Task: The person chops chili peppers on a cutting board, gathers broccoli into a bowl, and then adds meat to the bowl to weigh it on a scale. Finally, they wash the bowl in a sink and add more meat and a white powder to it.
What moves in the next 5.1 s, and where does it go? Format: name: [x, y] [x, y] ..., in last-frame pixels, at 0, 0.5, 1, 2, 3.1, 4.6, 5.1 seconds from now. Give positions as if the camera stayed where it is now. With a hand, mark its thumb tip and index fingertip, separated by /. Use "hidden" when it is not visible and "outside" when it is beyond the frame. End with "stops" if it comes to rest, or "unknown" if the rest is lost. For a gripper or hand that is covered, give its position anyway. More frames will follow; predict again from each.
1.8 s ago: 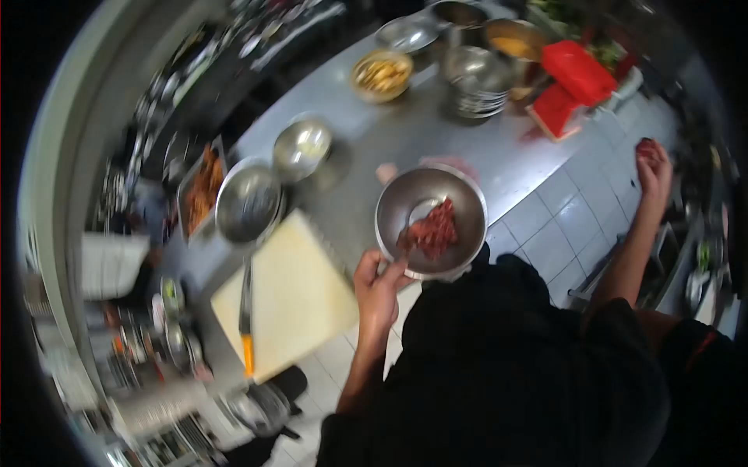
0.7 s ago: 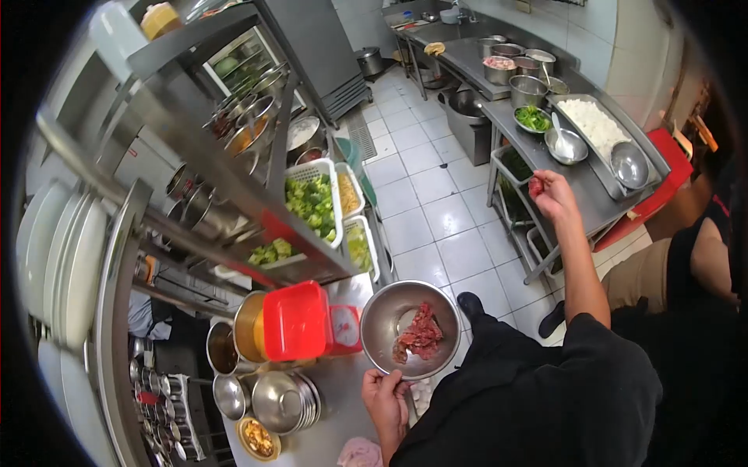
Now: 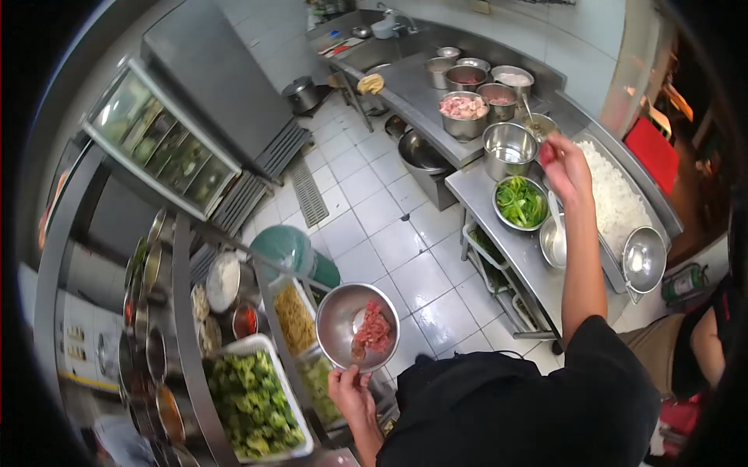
steel bowl with red meat: [356, 328] [316, 149] [321, 104] [264, 263] [243, 274] [258, 260] [352, 417]
small clump of red meat: [547, 153] [512, 27] [469, 72] hidden hidden hidden hidden
left hand: [352, 366]/[345, 367] [306, 209]/[301, 211] [311, 161]/[306, 163] [301, 297]/[300, 301] [282, 296]/[284, 300] [287, 276]/[291, 283] [374, 404]/[380, 408]
right hand: [551, 136]/[554, 135] [516, 15]/[517, 13] [469, 66]/[473, 68] [230, 266]/[227, 271] [214, 273]/[211, 278] [282, 267]/[280, 274] [334, 393]/[337, 403]

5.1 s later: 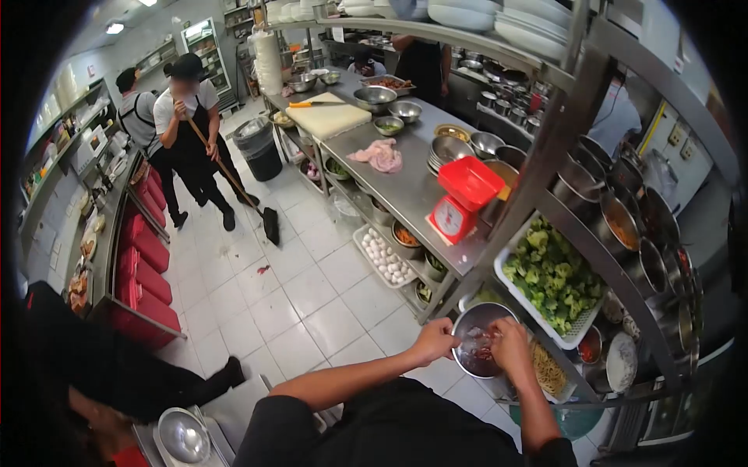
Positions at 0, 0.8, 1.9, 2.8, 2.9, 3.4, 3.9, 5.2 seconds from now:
steel bowl with red meat: [485, 340] [339, 174] [291, 92] [319, 71] [321, 74] [327, 78] [318, 67] hidden
left hand: [460, 341]/[453, 338] [329, 208]/[323, 207] [301, 121]/[297, 122] [319, 82]/[319, 83] [321, 83]/[320, 85] [323, 85]/[324, 88] [384, 118]/[385, 120] [461, 123]/[455, 126]
right hand: [499, 340]/[494, 332] [347, 188]/[346, 184] [308, 93]/[308, 91] [336, 91]/[339, 89] [337, 95]/[341, 93] [333, 105]/[338, 105] [336, 158]/[343, 160] [383, 375]/[390, 384]

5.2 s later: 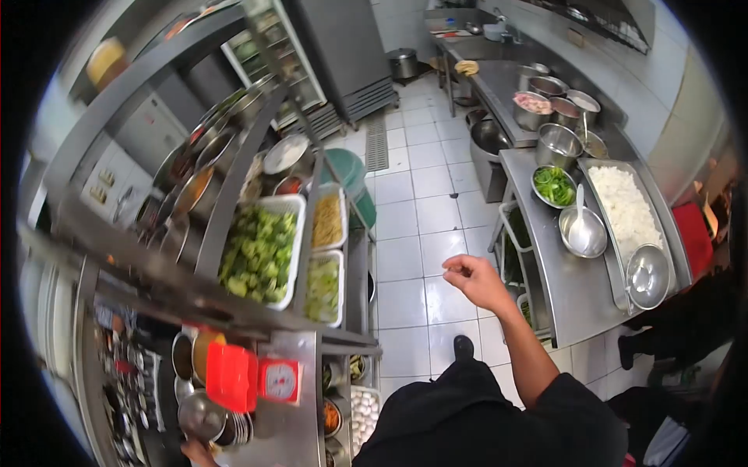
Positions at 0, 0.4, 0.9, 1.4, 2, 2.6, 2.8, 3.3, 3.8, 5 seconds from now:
steel mixing bowl: [201, 417] [232, 403] [288, 373] [352, 344] [353, 319] [360, 265] [355, 274] [370, 261] [368, 243] [376, 82]
left hand: [185, 426]/[193, 432] [238, 354]/[240, 359] [289, 408]/[283, 412] [350, 382]/[342, 385] [345, 347]/[338, 349] [355, 285]/[350, 290] [316, 317]/[308, 341] [271, 351]/[261, 393] [278, 361]/[255, 390] [368, 85]/[365, 85]
right hand: [448, 277]/[447, 268] [436, 147]/[435, 146] [386, 119]/[383, 118] [384, 113]/[381, 114] [361, 165]/[357, 167] [357, 234]/[355, 232] [357, 241]/[356, 238] [379, 233]/[378, 228] [376, 215]/[376, 211] [424, 44]/[426, 45]

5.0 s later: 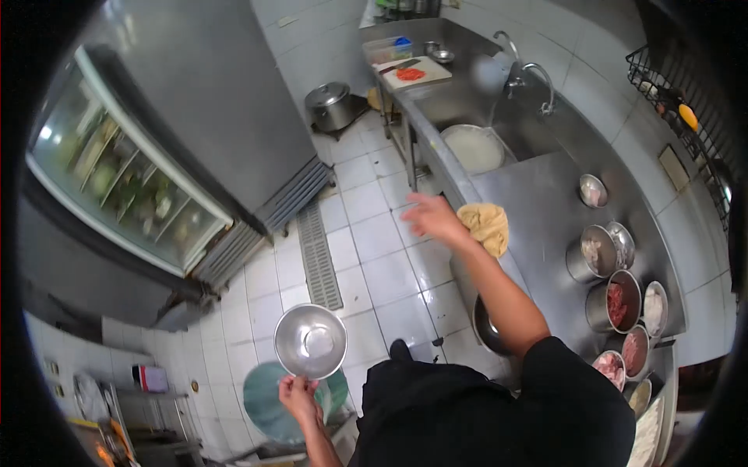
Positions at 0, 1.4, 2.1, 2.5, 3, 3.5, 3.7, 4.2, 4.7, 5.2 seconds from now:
steel mixing bowl: [311, 342] [492, 116] [479, 127] [463, 102] [464, 112] [548, 212] [550, 289] [561, 339] [565, 359] [566, 360]
left hand: [301, 378]/[295, 379] [484, 108]/[484, 108] [470, 116]/[472, 114] [451, 94]/[455, 92] [452, 98]/[457, 96] [523, 187]/[527, 185] [533, 262]/[534, 256] [545, 318]/[547, 312] [545, 345]/[545, 340] [545, 346]/[545, 340]
right hand: [408, 216]/[407, 199] [504, 106]/[503, 107] [503, 105]/[509, 108] [538, 107]/[543, 110] [574, 201]/[576, 202] [587, 401]/[601, 395] [590, 392]/[602, 391] [609, 384]/[618, 383] [613, 388]/[618, 393] [634, 375]/[632, 381]

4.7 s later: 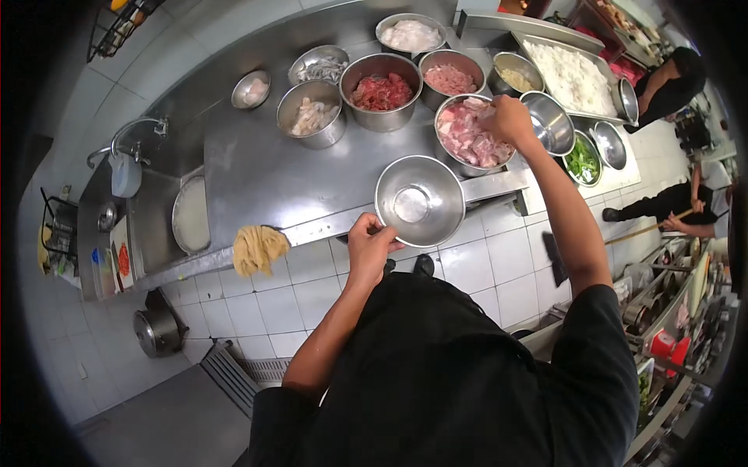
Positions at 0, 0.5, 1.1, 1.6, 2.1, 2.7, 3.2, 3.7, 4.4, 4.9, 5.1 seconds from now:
steel mixing bowl: [420, 201] [421, 201] [411, 202] [411, 201] [413, 200] [399, 198] [390, 186] [402, 170] [408, 179] [410, 180] [405, 184]
pale pink meat piece: hidden [483, 97] [425, 166] [414, 189] [416, 190] [404, 189] [397, 175] [407, 157] [415, 166] [418, 171] [414, 174]
pink meat piece: hidden hidden hidden hidden [491, 114] [383, 193] [374, 192] [390, 182] [394, 189] [396, 191] [391, 196]
pink meat piece: hidden hidden hidden hidden hidden hidden hidden hidden [481, 104] [405, 156] [397, 159]
left hand: [393, 228]/[386, 228] [394, 229]/[386, 228] [387, 230]/[378, 231] [383, 229]/[375, 229] [385, 228]/[380, 226] [370, 226]/[363, 223] [364, 219]/[355, 219] [379, 207]/[372, 206] [379, 211]/[373, 209] [380, 208]/[373, 207] [374, 213]/[368, 212]
right hand: [486, 120]/[495, 111] [480, 103]/[487, 103] [422, 175]/[426, 164] [495, 143]/[488, 127] [493, 118]/[494, 109] [498, 137]/[496, 128] [447, 143]/[435, 123] [469, 133]/[454, 118] [481, 108]/[475, 97] [470, 140]/[462, 129] [480, 149]/[479, 136]

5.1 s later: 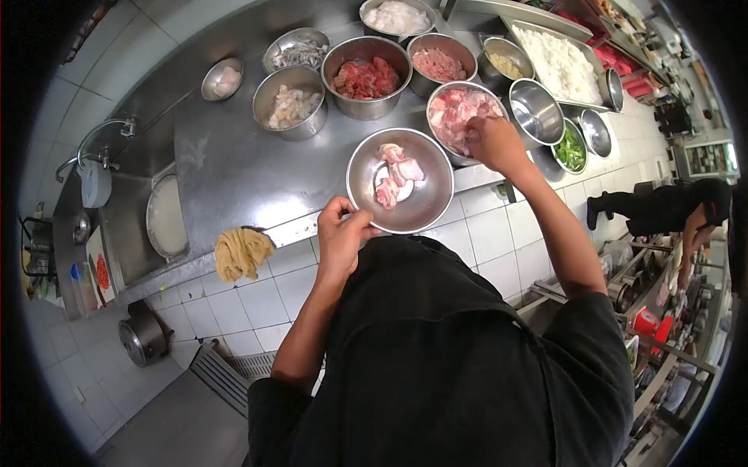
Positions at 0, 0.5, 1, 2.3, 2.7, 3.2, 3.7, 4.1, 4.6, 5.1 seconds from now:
steel mixing bowl: [400, 181] [399, 191] [396, 196] [401, 201] [402, 206] [392, 212] [405, 214] [515, 234] [659, 279] [681, 328]
pale pink meat piece: [409, 170] [409, 182] [404, 188] [412, 193] [414, 199] [404, 202] [417, 205] [526, 230] [662, 283] [679, 331]
pink meat piece: [386, 194] [384, 204] [379, 209] [384, 214] [385, 219] [376, 226] [388, 226] [497, 239] [655, 276] [678, 321]
pink meat piece: [390, 154] [391, 165] [387, 170] [394, 175] [395, 179] [384, 185] [399, 185] [520, 207] [667, 271] [684, 325]
pink meat piece: hidden hidden [471, 104] [399, 208] [400, 213] [391, 219] [402, 221] [510, 239] [656, 282] [677, 327]
small pink meat piece: hidden hidden hidden hidden hidden hidden [491, 102] [610, 146] [622, 327] [619, 327]
left hand: [368, 213]/[361, 212] [366, 223]/[358, 221] [364, 225]/[358, 223] [367, 228]/[360, 226] [368, 233]/[359, 232] [360, 241]/[352, 241] [371, 243]/[363, 241] [479, 246]/[473, 241] [652, 267]/[653, 262] [682, 314]/[683, 312]
right hand: [475, 141]/[473, 128] [451, 128]/[447, 121] [469, 110]/[471, 101] [472, 161]/[476, 149] [471, 147]/[476, 138] [452, 129]/[454, 117] [485, 108]/[489, 105] [619, 157]/[608, 139] [622, 330]/[622, 329] [619, 330]/[620, 327]

